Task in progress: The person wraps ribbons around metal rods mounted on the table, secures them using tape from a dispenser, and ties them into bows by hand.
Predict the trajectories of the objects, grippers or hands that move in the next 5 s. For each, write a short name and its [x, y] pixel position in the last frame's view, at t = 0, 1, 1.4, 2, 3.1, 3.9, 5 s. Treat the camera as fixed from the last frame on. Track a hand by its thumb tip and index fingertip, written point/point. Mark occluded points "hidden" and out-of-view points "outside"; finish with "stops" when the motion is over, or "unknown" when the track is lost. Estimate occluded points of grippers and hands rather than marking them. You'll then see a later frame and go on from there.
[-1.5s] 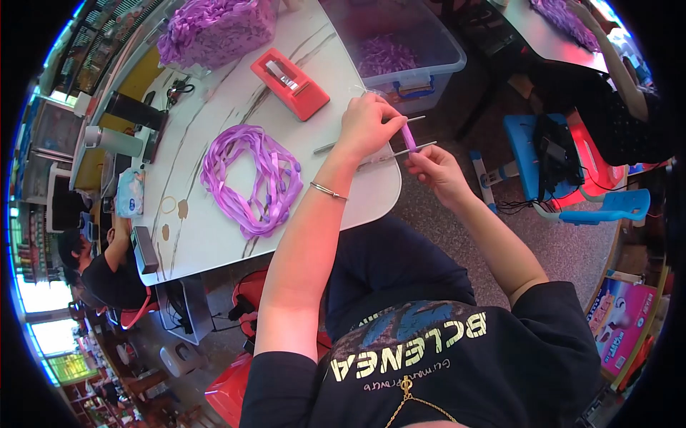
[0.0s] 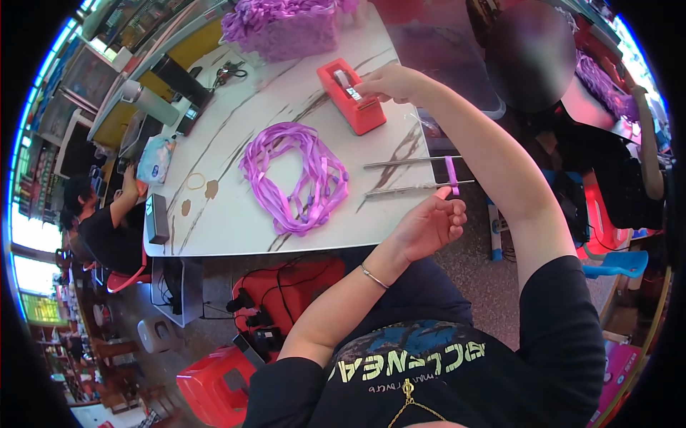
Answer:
purple ribbon: [452, 175] [454, 185] [453, 192] [452, 176] stops
right hand: [356, 89]/[359, 93] [370, 115]/[375, 124] [371, 113]/[383, 118] [413, 145]/[424, 148] [462, 152]/[471, 157] [452, 171]/[440, 174] [463, 162]/[453, 175]

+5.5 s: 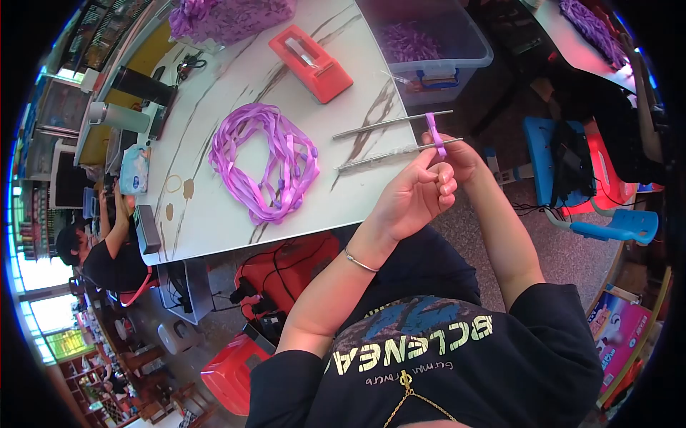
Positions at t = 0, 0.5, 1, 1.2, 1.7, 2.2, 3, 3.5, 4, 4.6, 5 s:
purple ribbon: [435, 135] [436, 135] [436, 135] [436, 135] [435, 134] [436, 135] [497, 146] [474, 137] hidden hidden hidden
left hand: [435, 172]/[450, 149] [435, 174]/[450, 146] [434, 175]/[448, 150] [435, 174]/[448, 146] [435, 174]/[449, 144] [433, 168]/[450, 150] [408, 197]/[433, 186] [379, 194]/[398, 168] unknown
right hand: [433, 135]/[423, 143] [431, 127]/[423, 138] [436, 131]/[448, 134] [439, 126]/[440, 134] [430, 128]/[420, 131] [439, 126]/[419, 126] [492, 128]/[475, 131] [456, 111]/[447, 123] unknown

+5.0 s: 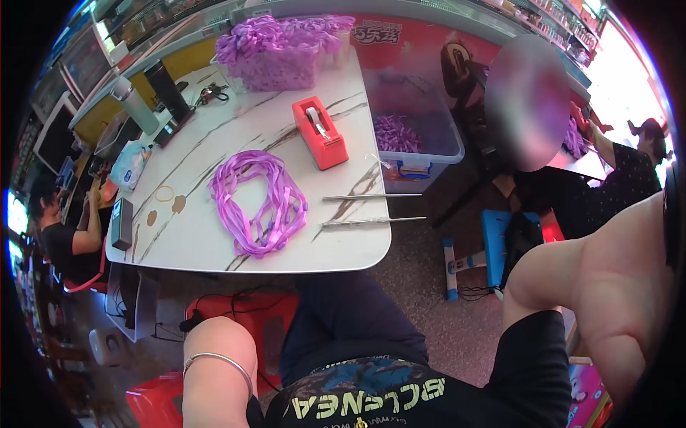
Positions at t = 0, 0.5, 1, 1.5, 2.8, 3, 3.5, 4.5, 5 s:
purple ribbon: hidden hidden hidden [201, 106] [427, 234] [427, 234] [435, 234] [437, 220] [435, 236]
right hand: [621, 232]/[619, 186] [349, 261]/[343, 255] [343, 257]/[341, 251] [344, 257]/[343, 252] [442, 231]/[443, 222] [446, 231]/[449, 223] [447, 234]/[449, 229] [416, 295]/[413, 296] [474, 246]/[487, 221]

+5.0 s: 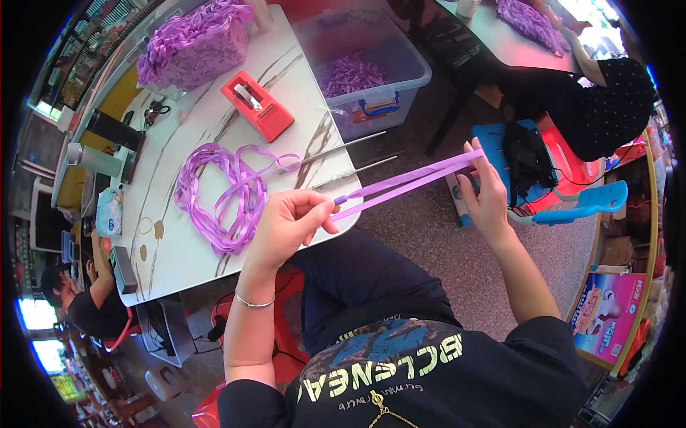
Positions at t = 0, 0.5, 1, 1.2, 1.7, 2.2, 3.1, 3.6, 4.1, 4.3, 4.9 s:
purple ribbon: [407, 180] [385, 210] [403, 206] [434, 198] [386, 131] [365, 143] [394, 218] [395, 230] [356, 86] [349, 105] [380, 186]
left hand: [328, 205]/[336, 211] [371, 215]/[372, 220] [394, 204]/[398, 203] [384, 166]/[387, 151] [350, 127]/[351, 125] [358, 131]/[356, 131] [363, 138]/[358, 139] [362, 139]/[356, 142] [361, 138]/[356, 141] [354, 137]/[351, 141] [360, 140]/[356, 140]
right hand: [462, 177]/[470, 144] [410, 192]/[402, 180] [417, 203]/[414, 210] [428, 170]/[428, 178] [387, 134]/[386, 142] [376, 149]/[374, 154] [416, 301]/[412, 297] [420, 322]/[410, 318] outside/[330, 8] [332, 37]/[319, 55] [406, 244]/[397, 247]

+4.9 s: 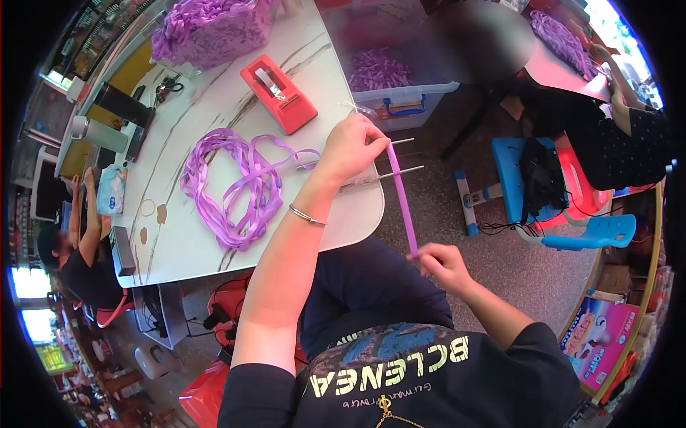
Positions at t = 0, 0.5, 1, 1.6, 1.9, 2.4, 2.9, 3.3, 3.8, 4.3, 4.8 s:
purple ribbon: [402, 195] [388, 135] [394, 159] [394, 162] [393, 161] [393, 160] [389, 165] [392, 164] [390, 176] [389, 167] [396, 174]
left hand: [386, 144]/[382, 143] [380, 138]/[375, 139] [391, 143]/[384, 143] [385, 139]/[384, 136] [375, 182]/[396, 187] [374, 176]/[405, 183] [367, 177]/[395, 184] [366, 177]/[398, 175] [366, 176]/[399, 183] stops
right hand: [420, 257]/[410, 258] [391, 87]/[375, 97] [395, 173]/[394, 177] [398, 183]/[397, 188] [399, 182]/[399, 189] [400, 180]/[393, 182] [306, 75]/[307, 75] [268, 78]/[275, 85] [291, 112]/[302, 116] [336, 131]/[347, 132] [393, 164]/[403, 158]

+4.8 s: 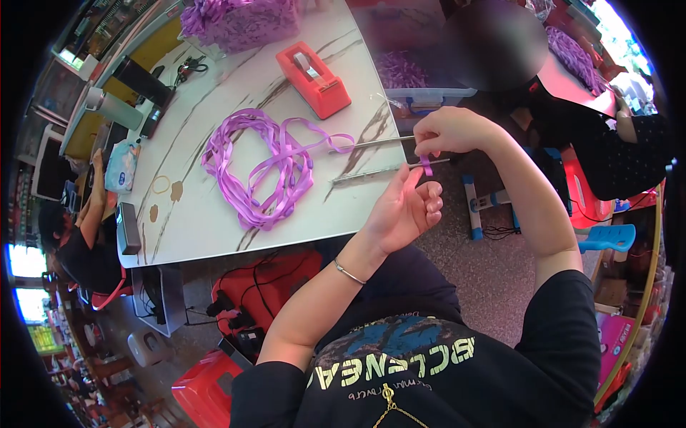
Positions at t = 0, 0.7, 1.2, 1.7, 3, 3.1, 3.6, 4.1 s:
right hand: [423, 154]/[432, 151] [430, 136]/[425, 142] [419, 152]/[410, 156] [439, 136]/[428, 152] [440, 143]/[430, 150] [429, 145]/[428, 156] [423, 149]/[413, 152] [426, 139]/[407, 148]

